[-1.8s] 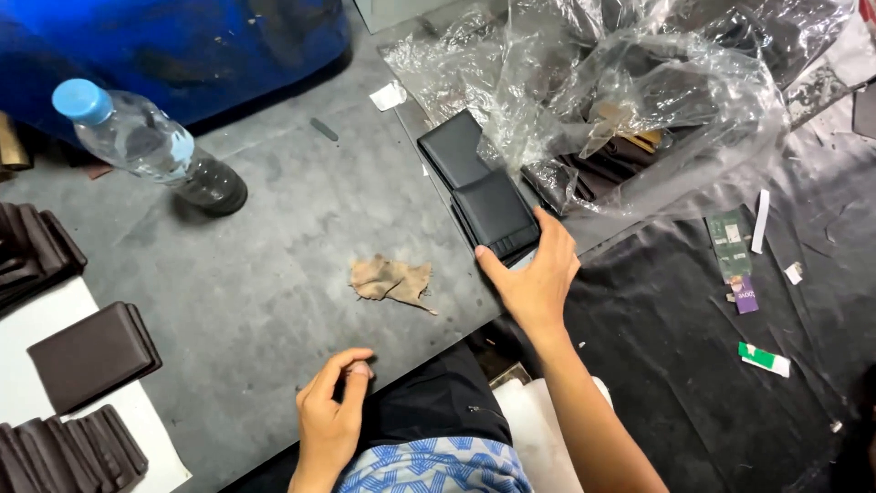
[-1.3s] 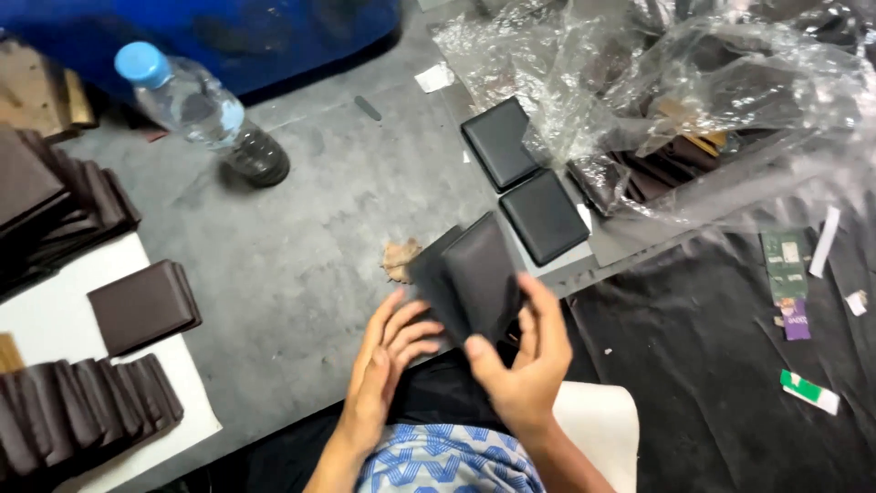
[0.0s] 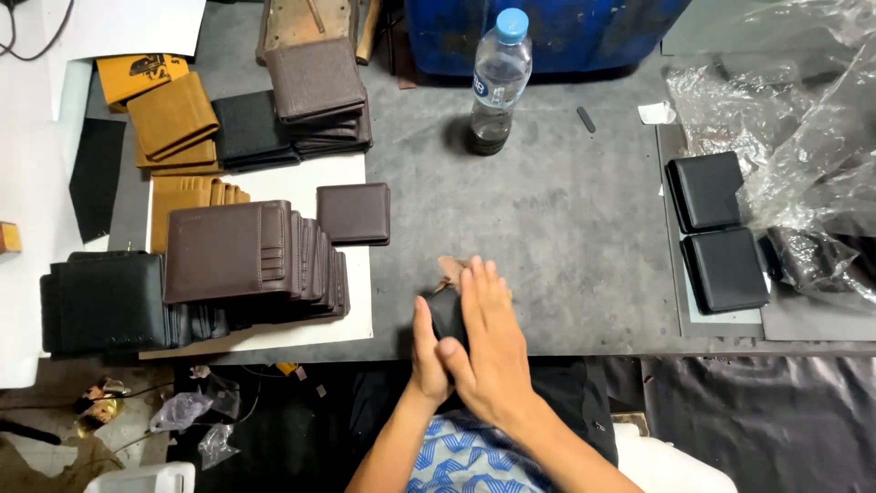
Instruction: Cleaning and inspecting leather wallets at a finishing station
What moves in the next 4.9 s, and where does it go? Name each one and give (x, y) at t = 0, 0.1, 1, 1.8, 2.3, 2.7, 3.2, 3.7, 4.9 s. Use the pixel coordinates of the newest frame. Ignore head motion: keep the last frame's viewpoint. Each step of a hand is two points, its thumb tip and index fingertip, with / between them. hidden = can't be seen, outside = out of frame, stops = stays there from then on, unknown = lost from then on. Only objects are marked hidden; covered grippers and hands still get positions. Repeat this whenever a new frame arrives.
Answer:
black leather bifold wallet: (448, 315) (455, 300) (449, 316) (451, 307) (463, 328) (467, 319) (479, 296) (452, 300) (450, 311)
tan wiping rag: (450, 271) (424, 329) (482, 296) (476, 297) (479, 271) (510, 302) (511, 320) (495, 332) (494, 408)
left hand: (418, 305)/(455, 285) (404, 291)/(459, 264) (396, 294)/(446, 265) (400, 284)/(448, 254) (420, 298)/(475, 277) (419, 293)/(468, 267) (426, 292)/(480, 267) (399, 280)/(445, 261) (391, 303)/(425, 266)
right hand: (442, 346)/(466, 272) (423, 406)/(424, 326) (472, 363)/(473, 303) (480, 343)/(484, 295) (490, 314)/(493, 268) (516, 337)/(510, 317) (459, 382)/(465, 323) (458, 393)/(450, 358) (481, 330)/(499, 359)

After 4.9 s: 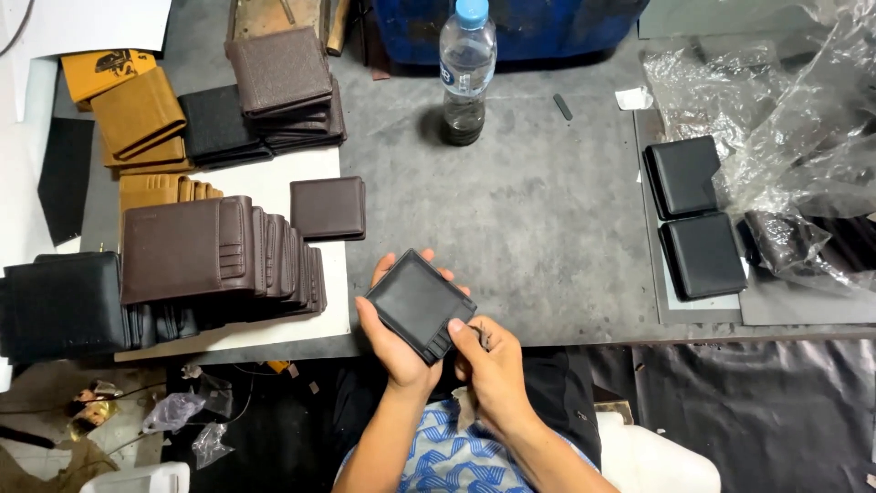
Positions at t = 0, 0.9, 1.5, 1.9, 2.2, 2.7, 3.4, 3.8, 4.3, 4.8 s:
black leather bifold wallet: (418, 304) (411, 284) (422, 288) (404, 284) (407, 282) (398, 281) (403, 284) (431, 288) (414, 301) (417, 301)
tan wiping rag: (467, 400) (506, 343) (533, 283) (453, 294) (462, 275) (444, 307) hidden hidden (456, 279) (449, 274)
black card holder insert: (441, 338) (508, 274) (520, 281) stops
left hand: (359, 297)/(394, 259) (352, 278)/(389, 250) (357, 281)/(394, 248) (350, 284)/(383, 250) (352, 277)/(389, 243) (337, 287)/(367, 246) (361, 310)/(373, 256) (412, 304)/(403, 263) (381, 266)/(434, 236) (374, 275)/(414, 234)
right hand: (455, 322)/(473, 351) (541, 314)/(535, 285) (531, 284)/(535, 279) (443, 361)/(431, 329) (457, 364)/(441, 321) (439, 433)/(414, 347) (490, 339)/(451, 310) (463, 317)/(443, 287) (441, 373)/(428, 330) (440, 352)/(441, 311)

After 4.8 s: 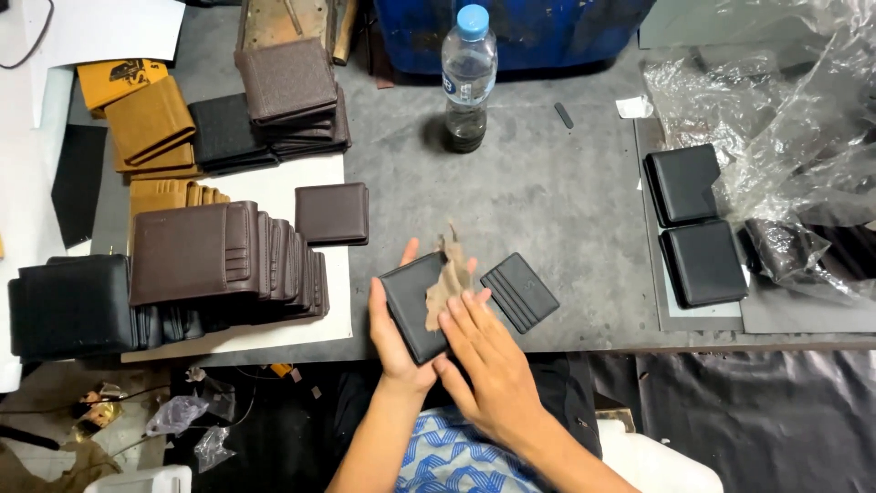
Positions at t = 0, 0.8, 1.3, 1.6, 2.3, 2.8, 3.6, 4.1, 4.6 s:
black leather bifold wallet: (418, 305) (416, 304) (430, 298) (475, 281) (445, 301) (441, 295) (435, 286) (417, 289) (423, 294)
tan wiping rag: (449, 279) (452, 267) (466, 294) (496, 336) (502, 300) (476, 266) (527, 282) (456, 324) (467, 305)
left hand: (376, 279)/(415, 240) (386, 282)/(424, 244) (391, 273)/(417, 243) (436, 279)/(420, 245) (389, 279)/(441, 244) (425, 271)/(450, 241) (369, 261)/(426, 234) (354, 272)/(405, 240) (365, 274)/(416, 242)
right hand: (439, 357)/(441, 315) (431, 339)/(430, 275) (436, 375)/(445, 323) (505, 308)/(493, 305) (550, 298)/(517, 291) (419, 325)/(430, 256) (527, 303)/(556, 281) (448, 362)/(462, 314) (470, 334)/(468, 320)

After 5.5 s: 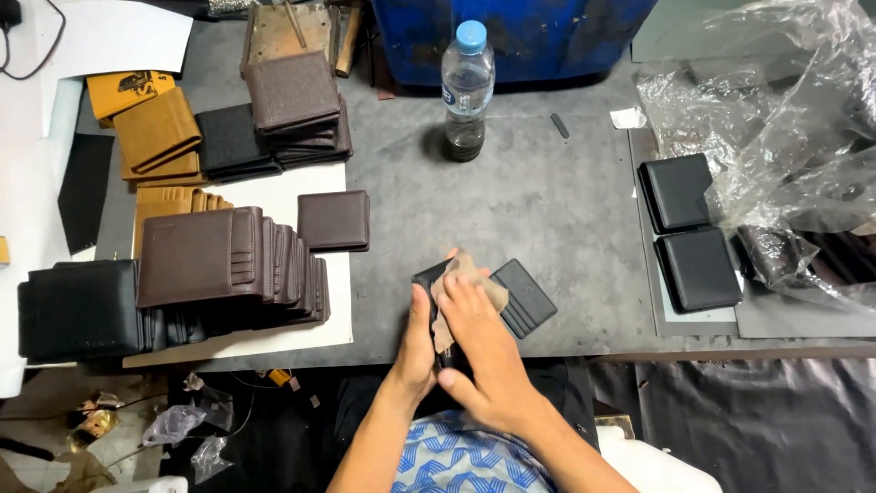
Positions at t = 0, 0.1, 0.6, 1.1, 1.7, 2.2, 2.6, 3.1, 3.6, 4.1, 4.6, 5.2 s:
black leather bifold wallet: (434, 304) (441, 322) (447, 327) (422, 301) (418, 296) (389, 285) (411, 298) (417, 292) (421, 286) (414, 292) (419, 285) (429, 295)
tan wiping rag: (465, 283) (465, 274) (480, 306) (490, 296) (485, 313) (453, 328) (509, 293) (439, 304) (492, 275) (484, 303) (442, 302) (463, 287)
left hand: (412, 287)/(456, 254) (416, 290)/(477, 265) (427, 276)/(471, 264) (354, 266)/(404, 241) (373, 276)/(429, 252) (347, 280)/(389, 248) (364, 284)/(415, 255) (400, 299)/(435, 259) (383, 293)/(400, 243) (380, 289)/(408, 247) (390, 277)/(445, 259) (396, 276)/(449, 256)
right hand: (442, 374)/(440, 295) (449, 339)/(450, 270) (471, 326)/(476, 282) (490, 337)/(472, 328) (472, 375)/(446, 326) (447, 366)/(437, 352) (534, 275)/(542, 266) (443, 307)/(439, 291) (500, 280)/(494, 269) (493, 311)/(484, 304) (444, 312)/(430, 306) (464, 298)/(453, 291)

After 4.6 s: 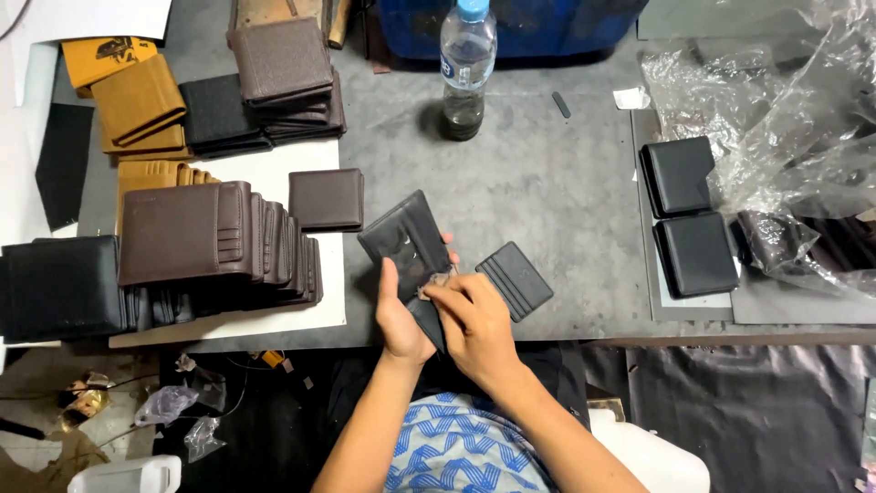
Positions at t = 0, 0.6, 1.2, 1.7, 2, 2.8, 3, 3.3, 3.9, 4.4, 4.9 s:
black leather bifold wallet: (415, 267) (425, 278) (430, 291) (461, 325) (467, 332) (476, 349) (478, 348) (465, 331) (430, 300) (451, 331) (455, 334)
tan wiping rag: (438, 285) (460, 270) (483, 294) (468, 279) (479, 278) (458, 253) (464, 242) (467, 269) (470, 307) (486, 282) (496, 284)
left hand: (385, 259)/(442, 241) (391, 258)/(446, 239) (387, 259)/(441, 246) (427, 262)/(436, 233) (437, 265)/(450, 239) (434, 293)/(462, 244) (443, 288)/(464, 235) (420, 263)/(436, 243) (380, 262)/(395, 249) (480, 303)/(417, 222) (470, 325)/(436, 227)
right hand: (441, 295)/(426, 289) (460, 281)/(450, 274) (501, 303)/(491, 294) (477, 289)/(468, 285) (480, 283)/(474, 277) (450, 271)/(446, 268) (464, 251)/(462, 250) (460, 281)/(460, 279) (469, 308)/(463, 308) (491, 269)/(489, 261) (501, 266)/(501, 252)

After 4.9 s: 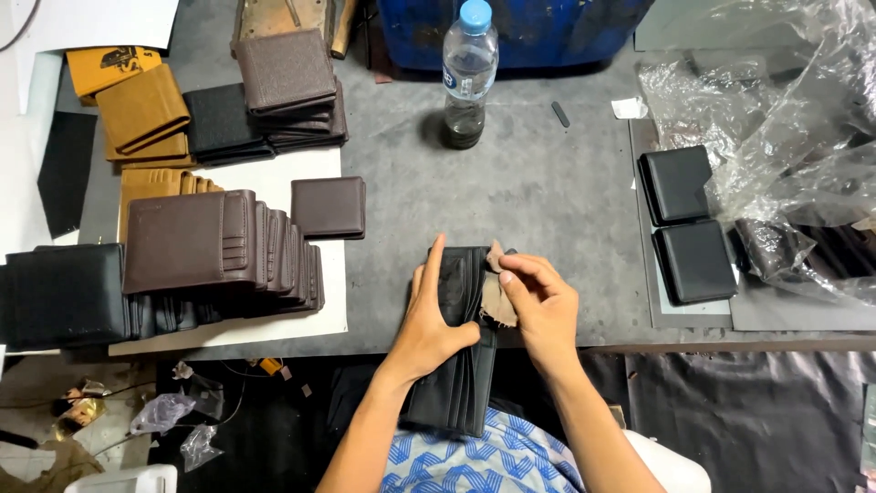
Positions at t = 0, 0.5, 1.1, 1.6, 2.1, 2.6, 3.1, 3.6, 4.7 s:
black leather bifold wallet: (456, 342) (453, 340) (435, 313) (430, 307) (438, 313) (455, 345) (460, 343) (460, 334) (434, 308)
tan wiping rag: (497, 292) (489, 317) (477, 372) (476, 378) (493, 333) (481, 296) hidden hidden (495, 364)
left hand: (472, 333)/(438, 235) (450, 323)/(436, 233) (428, 304)/(387, 226) (424, 304)/(372, 234) (432, 299)/(382, 229) (459, 325)/(426, 235) (462, 291)/(432, 241) (440, 280)/(428, 238) (374, 281)/(365, 254)
right hand: (502, 274)/(502, 261) (489, 301)/(483, 293) (472, 352)/(468, 361) (470, 360)/(463, 362) (505, 315)/(498, 313) (488, 272)/(485, 269) (487, 289)/(480, 289) (484, 266)/(480, 267) (479, 329)/(472, 333)

